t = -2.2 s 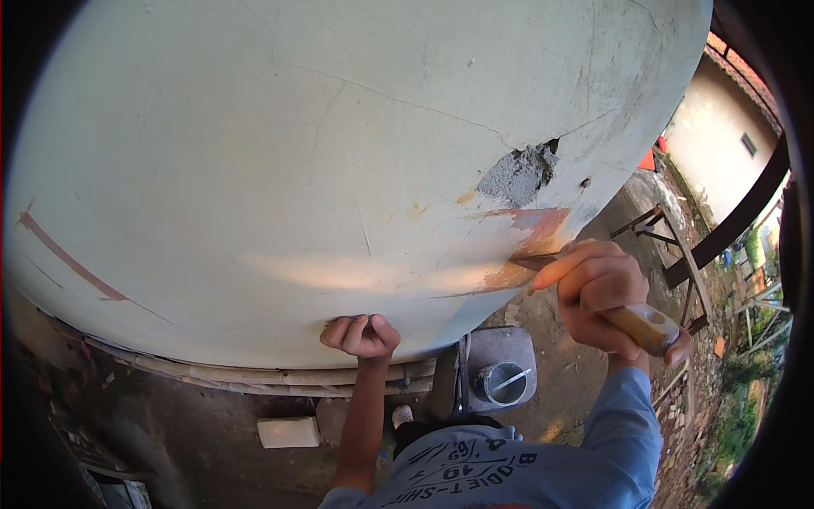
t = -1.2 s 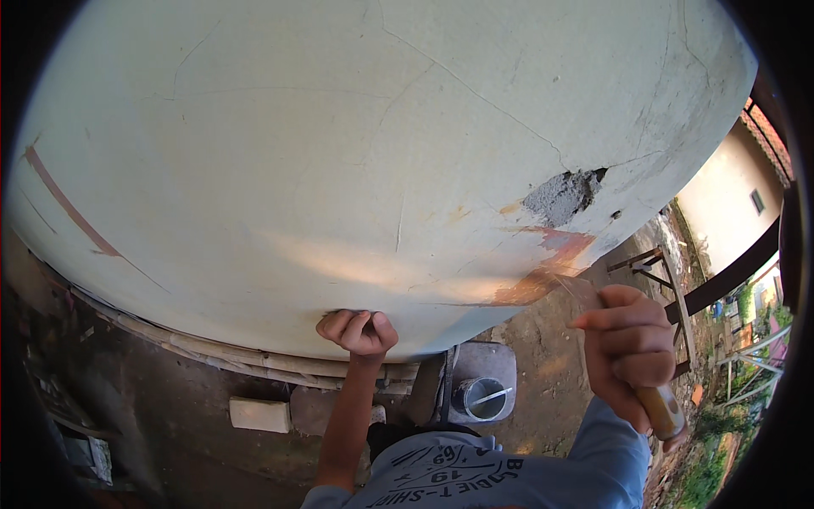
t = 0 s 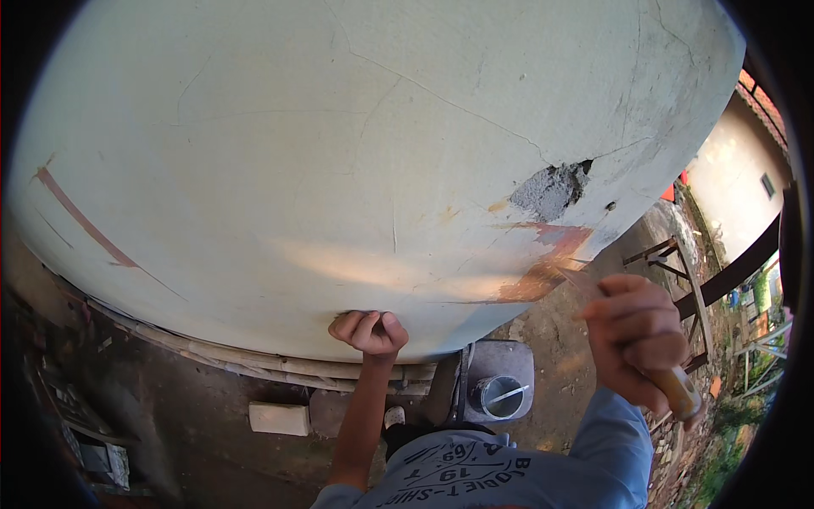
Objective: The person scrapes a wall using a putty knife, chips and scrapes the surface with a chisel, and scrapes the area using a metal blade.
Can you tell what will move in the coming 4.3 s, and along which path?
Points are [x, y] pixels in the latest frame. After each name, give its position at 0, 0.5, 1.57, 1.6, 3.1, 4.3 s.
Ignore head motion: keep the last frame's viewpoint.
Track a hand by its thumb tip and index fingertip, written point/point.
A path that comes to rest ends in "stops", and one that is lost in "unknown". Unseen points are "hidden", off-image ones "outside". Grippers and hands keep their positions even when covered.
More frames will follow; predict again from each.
putty knife with wooden handle: [632, 333] [640, 323] [649, 327] [659, 332] [660, 335] [614, 314]
right hand: [652, 424]/[631, 351] [667, 405]/[651, 344] [672, 406]/[647, 332] [675, 408]/[649, 335] [689, 413]/[667, 346] [652, 387]/[612, 319]

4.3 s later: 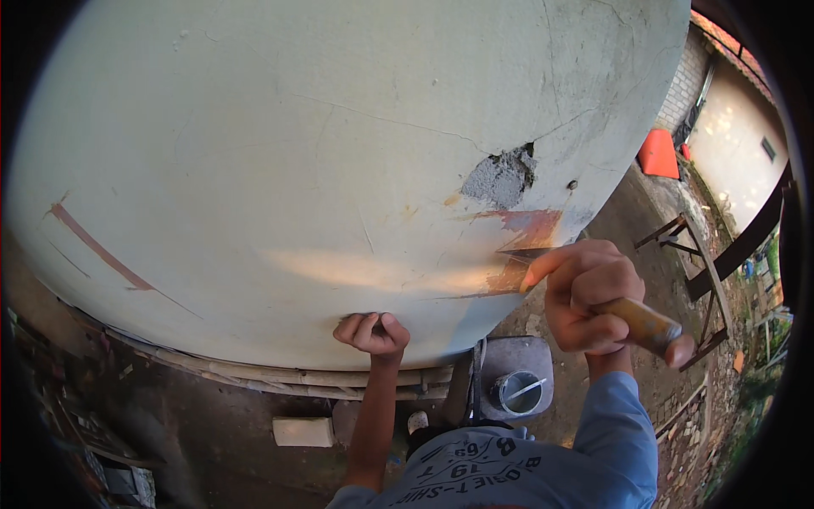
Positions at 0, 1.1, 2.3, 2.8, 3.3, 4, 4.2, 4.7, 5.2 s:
putty knife with wooden handle: [595, 295] [609, 301] [642, 322] [665, 309] [636, 312] [619, 303] [595, 291] [598, 305] [581, 289]
right hand: [640, 368]/[596, 301] [643, 363]/[600, 302] [681, 369]/[637, 330] [713, 358]/[666, 320] [673, 342]/[631, 315] [651, 328]/[610, 308] [628, 310]/[595, 295] [621, 317]/[586, 300] [601, 298]/[580, 300]

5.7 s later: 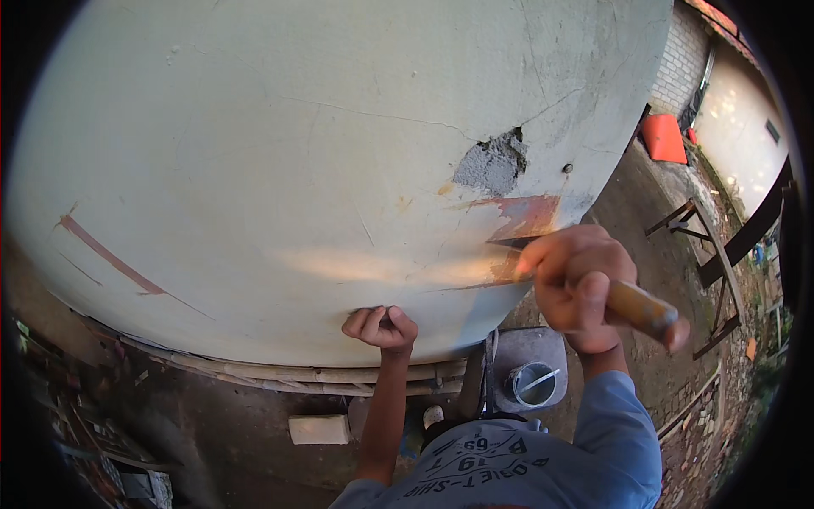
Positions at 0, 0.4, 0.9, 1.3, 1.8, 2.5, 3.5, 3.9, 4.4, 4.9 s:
putty knife with wooden handle: [588, 280] [626, 300] [577, 316] [555, 296] [558, 303] [546, 298] [574, 285] [605, 309] [596, 316] [587, 330]
right hand: [615, 292]/[590, 284] [645, 314]/[608, 301] [570, 335]/[565, 313] [556, 320]/[557, 306] [571, 341]/[573, 309] [574, 329]/[573, 309] [570, 289]/[576, 283] [633, 341]/[605, 315] [581, 337]/[575, 309] [584, 360]/[567, 331]

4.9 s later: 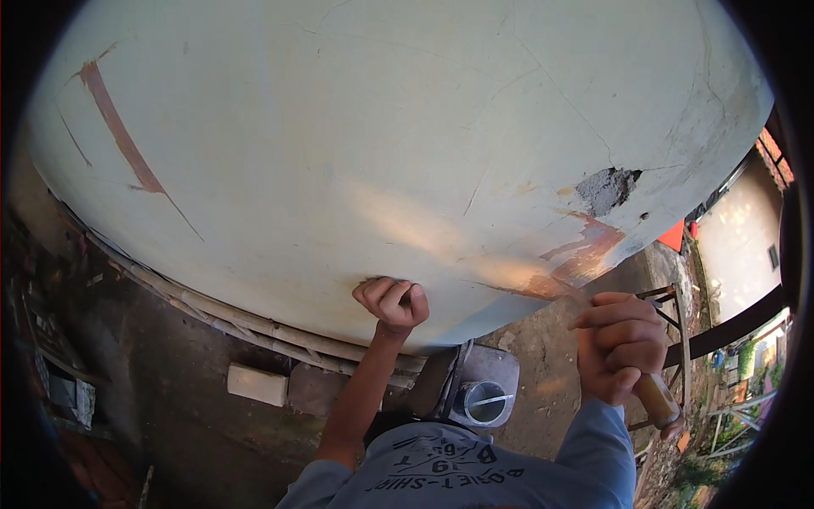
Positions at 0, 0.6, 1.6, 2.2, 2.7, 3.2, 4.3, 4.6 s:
putty knife with wooden handle: [623, 349] [578, 313] [573, 306] [563, 371] [560, 423] [554, 374] [656, 367] [639, 337]
left hand: [414, 284]/[406, 284] [414, 285]/[405, 286] [412, 286]/[403, 284] [428, 280]/[398, 265] [482, 355]/[477, 318] [398, 408]/[388, 394] [469, 236]/[500, 213] [478, 240]/[494, 217]
right hand: [621, 372]/[600, 347] [604, 375]/[582, 333] [571, 321]/[566, 315] [562, 362]/[583, 336] [581, 405]/[578, 400] [561, 367]/[550, 370] [680, 407]/[685, 356] [650, 417]/[642, 349]

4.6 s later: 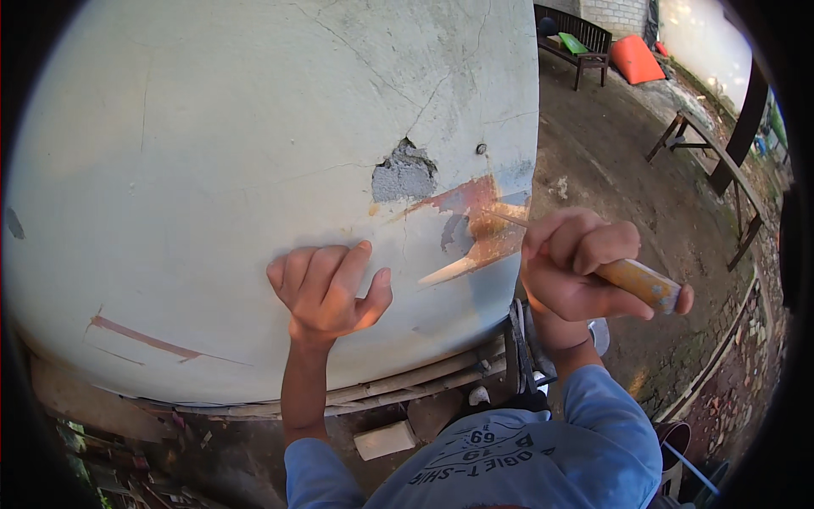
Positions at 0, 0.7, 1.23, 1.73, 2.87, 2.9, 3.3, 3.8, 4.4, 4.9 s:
putty knife with wooden handle: [585, 257] [567, 246] [563, 238] [566, 253] [560, 247] [564, 255] [550, 254] [547, 255] [597, 256] [599, 288]
right hand: [652, 339]/[598, 268] [650, 330]/[582, 261] [655, 328]/[583, 261] [639, 346]/[569, 265] [648, 347]/[578, 271] [645, 342]/[574, 268] [638, 365]/[563, 273] [631, 343]/[554, 269] [678, 262]/[646, 223] [640, 290]/[627, 280]

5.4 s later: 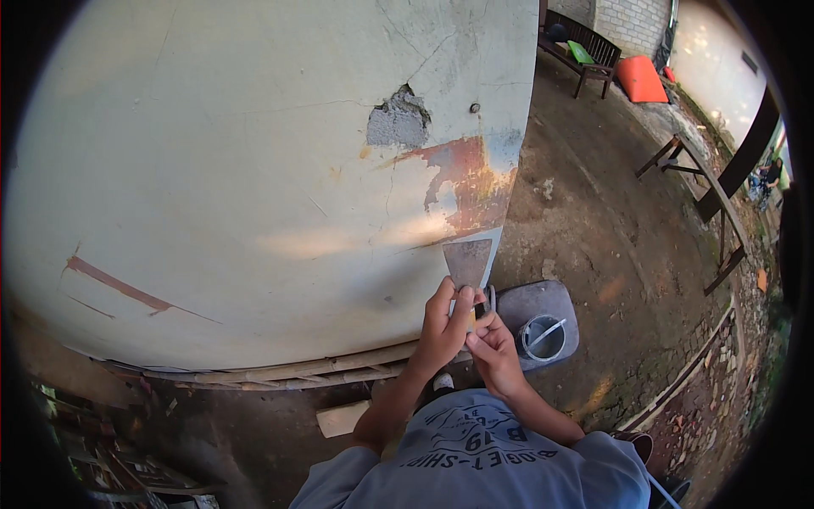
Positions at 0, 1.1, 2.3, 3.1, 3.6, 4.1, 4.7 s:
putty knife with wooden handle: [468, 288] [478, 258] [481, 251] [482, 246] stops
left hand: [471, 291]/[475, 294] [475, 274]/[451, 234] [474, 263]/[455, 226] [477, 257]/[456, 221] [474, 248]/[450, 211] [473, 257]/[453, 222] [479, 250]/[456, 213]
right hand: [476, 333]/[477, 330] [487, 234]/[471, 237] [484, 224]/[471, 228] [486, 218]/[475, 228] [487, 206]/[475, 215] [486, 215]/[475, 226] [490, 210]/[476, 216]

